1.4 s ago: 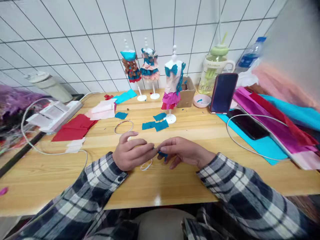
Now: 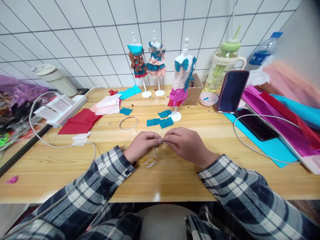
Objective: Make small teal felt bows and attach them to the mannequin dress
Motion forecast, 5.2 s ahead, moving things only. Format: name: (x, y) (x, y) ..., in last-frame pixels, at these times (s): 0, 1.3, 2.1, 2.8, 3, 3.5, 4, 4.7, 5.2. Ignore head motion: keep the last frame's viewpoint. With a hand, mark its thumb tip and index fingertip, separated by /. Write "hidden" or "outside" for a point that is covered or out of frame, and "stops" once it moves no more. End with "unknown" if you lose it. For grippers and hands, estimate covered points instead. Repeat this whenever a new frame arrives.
small teal felt bow piece: (162, 141) (164, 143) (168, 138) (164, 139) (162, 136) (163, 136) (158, 130) (160, 134) (161, 135)
black thread snips: hidden hidden hidden hidden (181, 139) (173, 136) (164, 133) (164, 138) (164, 138)
left hand: (164, 141)/(163, 143) (165, 143)/(164, 146) (162, 140)/(162, 141) (162, 140)/(163, 142) (160, 137)/(160, 138) (164, 139)/(163, 140) (159, 133)/(159, 134) (161, 136)/(160, 137) (161, 136)/(160, 138)
right hand: (168, 141)/(164, 142) (167, 145)/(166, 146) (167, 143)/(165, 133) (165, 141)/(166, 137) (175, 140)/(183, 133) (163, 140)/(164, 135) (167, 136)/(164, 143) (162, 142)/(164, 147) (161, 142)/(161, 145)

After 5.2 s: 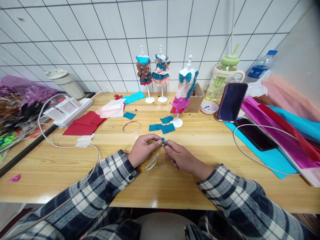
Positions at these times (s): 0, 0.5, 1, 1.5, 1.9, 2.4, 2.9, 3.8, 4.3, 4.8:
small teal felt bow piece: (163, 140) (164, 141) (165, 145) (162, 139) (163, 138) (164, 139) (163, 138) (165, 154) (168, 145) (163, 137)
black thread snips: (166, 143) (177, 138) (178, 137) (174, 137) (167, 142) (168, 143) (171, 136) (175, 140) (179, 136) (174, 135)
left hand: (163, 142)/(162, 143) (165, 143)/(166, 136) (167, 148)/(167, 132) (162, 140)/(161, 140) (162, 139)/(161, 140) (163, 141)/(162, 141) (163, 140)/(163, 140) (165, 154)/(165, 160) (167, 147)/(166, 147) (163, 141)/(162, 144)
right hand: (163, 147)/(163, 150) (167, 143)/(166, 139) (169, 142)/(169, 142) (174, 136)/(171, 141) (166, 144)/(169, 152) (166, 144)/(170, 151) (171, 137)/(171, 146) (167, 146)/(168, 148) (167, 141)/(168, 143) (173, 136)/(171, 142)

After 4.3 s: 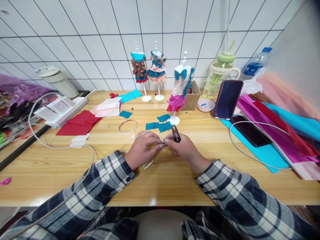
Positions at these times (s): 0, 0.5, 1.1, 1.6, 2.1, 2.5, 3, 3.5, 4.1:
small teal felt bow piece: (165, 143) (160, 136) (160, 137) (160, 139) (158, 137) (159, 139) (159, 139) stops
black thread snips: (176, 135) (170, 133) (164, 141) (164, 141) (167, 137) (172, 139) (179, 133) (164, 143) (165, 144)
left hand: (164, 146)/(163, 146) (160, 140)/(159, 143) (160, 140)/(159, 144) (161, 141)/(160, 145) (159, 139)/(158, 142) (159, 140)/(158, 145) stops
right hand: (164, 140)/(165, 142) (170, 135)/(167, 141) (165, 140)/(165, 150) (166, 140)/(167, 149) (169, 135)/(170, 145) (164, 141)/(163, 138) (173, 137)/(171, 133) (165, 140)/(167, 151) (165, 141)/(167, 152)

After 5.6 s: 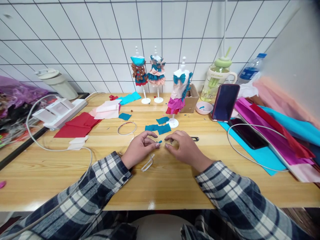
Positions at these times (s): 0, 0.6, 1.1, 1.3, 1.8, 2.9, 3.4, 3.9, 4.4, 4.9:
left hand: (161, 144)/(156, 138) (160, 145)/(161, 148) (157, 138)/(156, 143) (157, 140)/(156, 144) (158, 143)/(159, 145) (160, 144)/(160, 142) (159, 145)/(160, 144) (159, 145)/(161, 142) (158, 143)/(159, 143) (162, 144)/(162, 147)
right hand: (167, 145)/(166, 141) (167, 143)/(166, 144) (167, 146)/(168, 142) (168, 145)/(167, 146) (161, 144)/(161, 145) (162, 142)/(162, 143) stops

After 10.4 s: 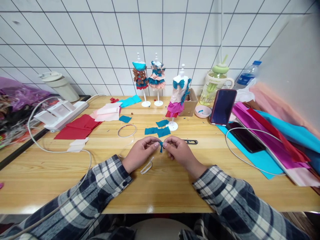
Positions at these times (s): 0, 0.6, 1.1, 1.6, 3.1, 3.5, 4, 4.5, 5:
left hand: (161, 144)/(161, 144) (162, 147)/(161, 148) (161, 147)/(158, 148) (161, 148)/(159, 150) (160, 149)/(159, 149) (162, 150)/(162, 152) (162, 150)/(161, 154) (162, 152)/(160, 152) (163, 154)/(162, 154)
right hand: (162, 144)/(164, 146) (163, 143)/(165, 145) (161, 148)/(162, 148) (164, 149)/(161, 148) (164, 147)/(164, 148) (163, 149)/(164, 151) (163, 150)/(165, 151) (164, 148)/(164, 150) (162, 151)/(163, 147)

